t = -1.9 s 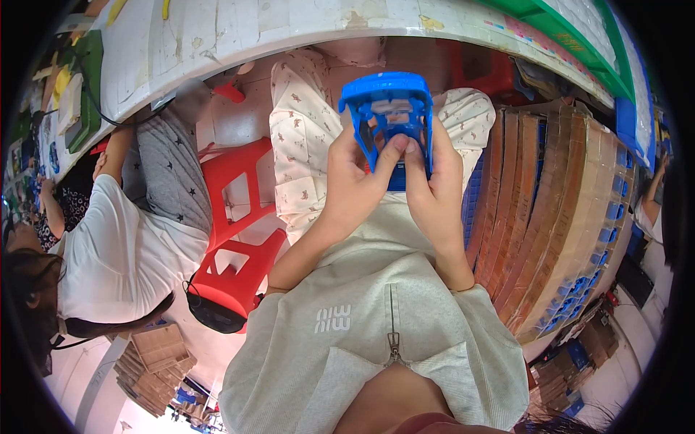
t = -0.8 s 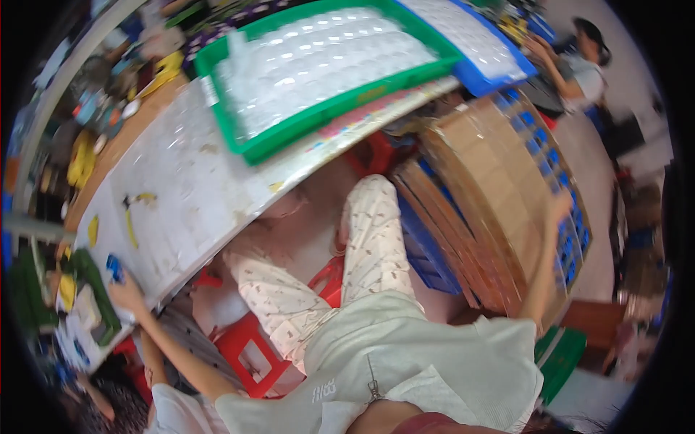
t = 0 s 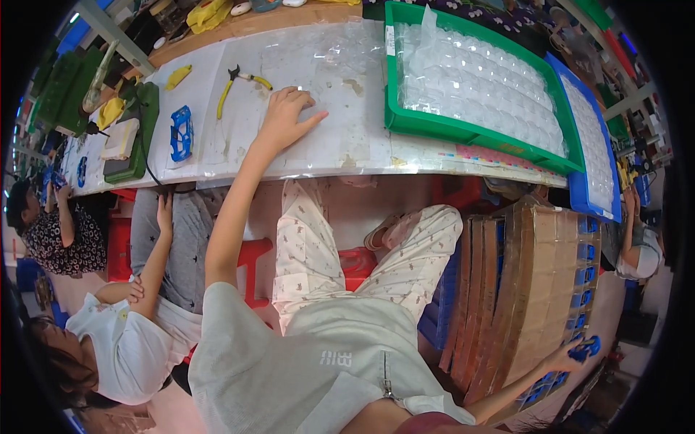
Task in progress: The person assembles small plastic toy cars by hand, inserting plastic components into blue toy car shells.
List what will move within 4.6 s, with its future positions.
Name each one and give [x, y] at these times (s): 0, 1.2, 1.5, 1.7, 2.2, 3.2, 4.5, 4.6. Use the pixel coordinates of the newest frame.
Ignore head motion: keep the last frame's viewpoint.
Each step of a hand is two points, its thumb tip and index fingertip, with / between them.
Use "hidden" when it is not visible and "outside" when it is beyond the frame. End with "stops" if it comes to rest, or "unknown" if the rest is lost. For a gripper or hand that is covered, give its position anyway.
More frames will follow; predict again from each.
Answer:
blue toy car shell: [584, 349] [424, 255] [417, 258] [418, 253] [389, 269] [411, 251] stops
clear plastic window insert: [299, 95] [366, 224] [371, 224] [361, 236] [353, 172] [407, 265] stops
left hand: [320, 115]/[309, 101] [346, 249]/[363, 236] [356, 249]/[369, 235] [363, 263]/[365, 245] [329, 194]/[336, 177] [384, 286]/[401, 281] [386, 292]/[409, 285] [387, 292]/[410, 285]
right hand: [581, 336]/[588, 350] [450, 236]/[414, 223] [443, 237]/[405, 226] [447, 242]/[414, 222] [460, 256]/[383, 231] [438, 252]/[414, 225] [439, 259]/[417, 233] [439, 259]/[417, 233]

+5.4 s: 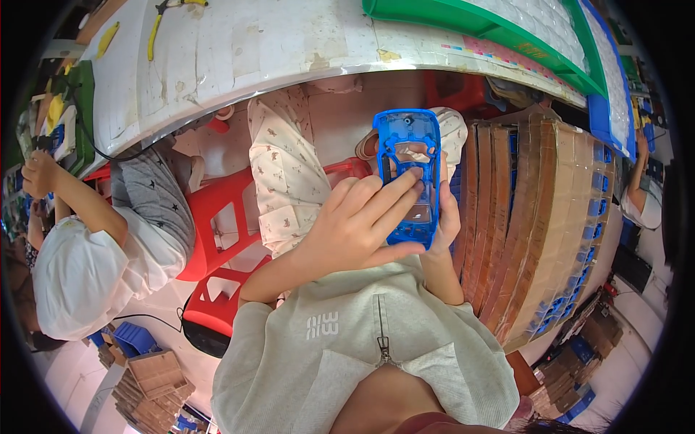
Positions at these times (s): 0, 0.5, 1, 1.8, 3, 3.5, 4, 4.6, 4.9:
blue toy car shell: [409, 177] [395, 185] [389, 167] [376, 163] [379, 155] stops
clear plastic window insert: [410, 187] [400, 193] [390, 178] [381, 172] [380, 156] stops
left hand: [410, 236]/[413, 193] [386, 162]/[371, 141] [379, 155]/[369, 141] [369, 152]/[365, 143] [389, 168]/[385, 147] [385, 176]/[383, 149] [383, 168]/[379, 148] stops
right hand: [448, 183]/[421, 142] [439, 187]/[404, 148] [397, 158]/[390, 150] [391, 177]/[386, 149] [394, 169]/[386, 151] [392, 170]/[385, 151] [385, 173]/[377, 147] [388, 171]/[382, 155] [388, 169]/[382, 152]

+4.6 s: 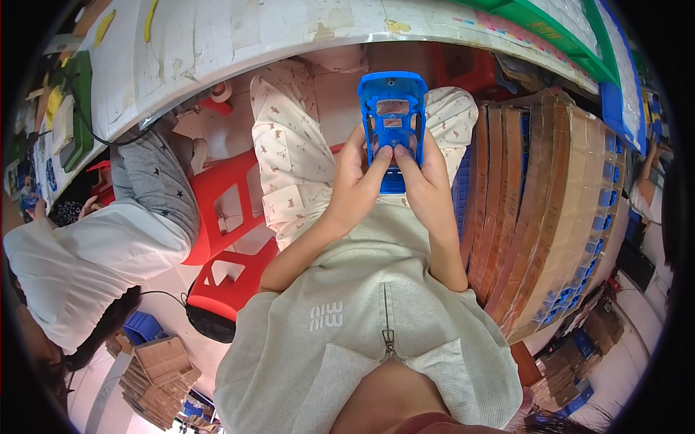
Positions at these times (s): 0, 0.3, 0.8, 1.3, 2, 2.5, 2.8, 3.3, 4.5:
blue toy car shell: [393, 128] [392, 128] [386, 131] [389, 116] [94, 87] [100, 71] [100, 71] hidden hidden
blue toy car shell: hidden hidden hidden hidden hidden hidden hidden [547, 310] [433, 175]
clear plastic window insert: hidden hidden hidden hidden hidden hidden hidden [299, 6] [367, 151]
left hand: [390, 147]/[390, 123] [392, 146]/[389, 122] [392, 142]/[387, 124] [404, 161]/[372, 107] [128, 76]/[108, 85] outside outside [295, 15]/outside [365, 168]/[367, 157]
right hand: [399, 146]/[393, 129] [399, 144]/[392, 126] [396, 143]/[389, 131] [409, 140]/[391, 115] [386, 142]/[368, 114] [478, 139]/[477, 131] [580, 267]/[581, 267] [556, 294]/[562, 297] [472, 190]/[407, 132]

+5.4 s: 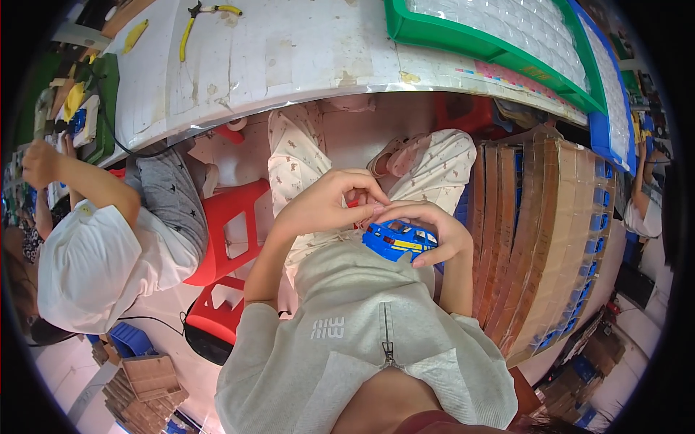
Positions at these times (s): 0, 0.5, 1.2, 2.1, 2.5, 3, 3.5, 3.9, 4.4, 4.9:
blue toy car shell: [400, 240] [449, 195] [434, 170] [376, 99] [375, 99] [379, 99] [358, 134] [371, 148] [377, 152] [375, 154]
clear plastic window insert: [363, 154] [351, 134] [380, 147] [376, 108] [377, 111] [382, 107] [363, 140] [373, 153] stops
left hand: [380, 212]/[388, 201] [350, 156]/[350, 145] [362, 181]/[370, 176] [368, 150]/[373, 134] [372, 151]/[377, 139] [389, 134]/[386, 121] [357, 120]/[335, 95] [359, 128]/[340, 94] [369, 143]/[361, 126] [365, 138]/[358, 131]
right hand: [418, 269]/[382, 224] [476, 184]/[429, 160] [461, 155]/[427, 131] [358, 138]/[405, 101] [359, 136]/[404, 103] [368, 134]/[406, 105] [348, 175]/[396, 150] [381, 146]/[378, 137] [384, 142]/[387, 146] [383, 154]/[384, 144]

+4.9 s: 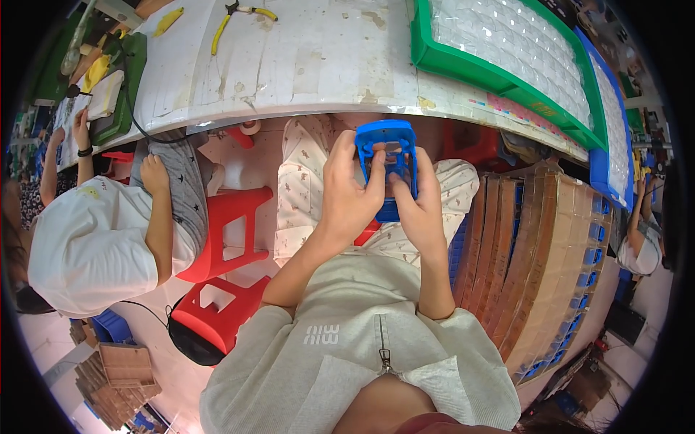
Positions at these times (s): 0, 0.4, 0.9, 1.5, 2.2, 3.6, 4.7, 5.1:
blue toy car shell: [388, 168] [383, 167] [390, 170] [301, 117] [171, 78] [171, 78] hidden hidden
blue toy car shell: hidden hidden hidden hidden hidden [576, 367] [452, 222] [448, 220]
clear plastic window insert: hidden hidden hidden hidden hidden [364, 95] [413, 182] [408, 181]
left hand: [379, 154]/[373, 146] [378, 154]/[372, 150] [395, 182]/[395, 170] [313, 116]/[305, 99] [264, 2]/outside [366, 122]/[371, 98] [379, 190]/[384, 186] [381, 189]/[391, 183]
right hand: [395, 170]/[397, 161] [393, 180]/[393, 167] [397, 180]/[399, 171] [352, 200]/[370, 153] [441, 194]/[441, 181] [575, 355]/[574, 371] [479, 231]/[441, 194] [477, 228]/[438, 193]

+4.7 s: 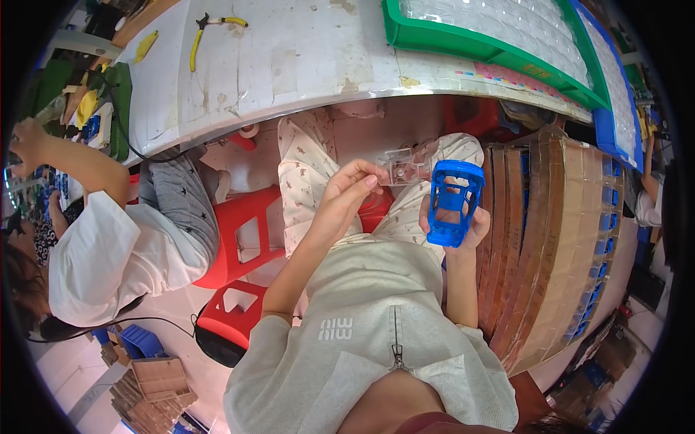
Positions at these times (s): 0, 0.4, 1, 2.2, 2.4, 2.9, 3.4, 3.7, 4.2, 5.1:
blue toy car shell: [453, 202] [448, 201] [438, 204] [434, 185] [433, 185] [425, 187] [412, 197] [410, 191] [413, 191] [398, 182]
clear plastic window insert: [406, 166] [400, 165] [393, 166] [435, 196] [434, 195] [428, 194] [416, 204] [411, 197] [414, 197] [402, 187]
left hand: [372, 178]/[378, 173] [372, 178]/[384, 170] [369, 177]/[372, 173] [409, 229]/[422, 223] [407, 226]/[422, 218] [428, 233]/[428, 205] [414, 186]/[406, 168] [409, 176]/[400, 172] [412, 179]/[400, 164] [395, 169]/[384, 163]
right hand: [482, 209]/[438, 174] [479, 206]/[434, 174] [465, 209]/[426, 177] [465, 185]/[437, 159] [462, 186]/[436, 163] [454, 187]/[435, 162] [446, 197]/[425, 169] [415, 188]/[417, 179] [423, 180]/[422, 182] [410, 191]/[407, 178]

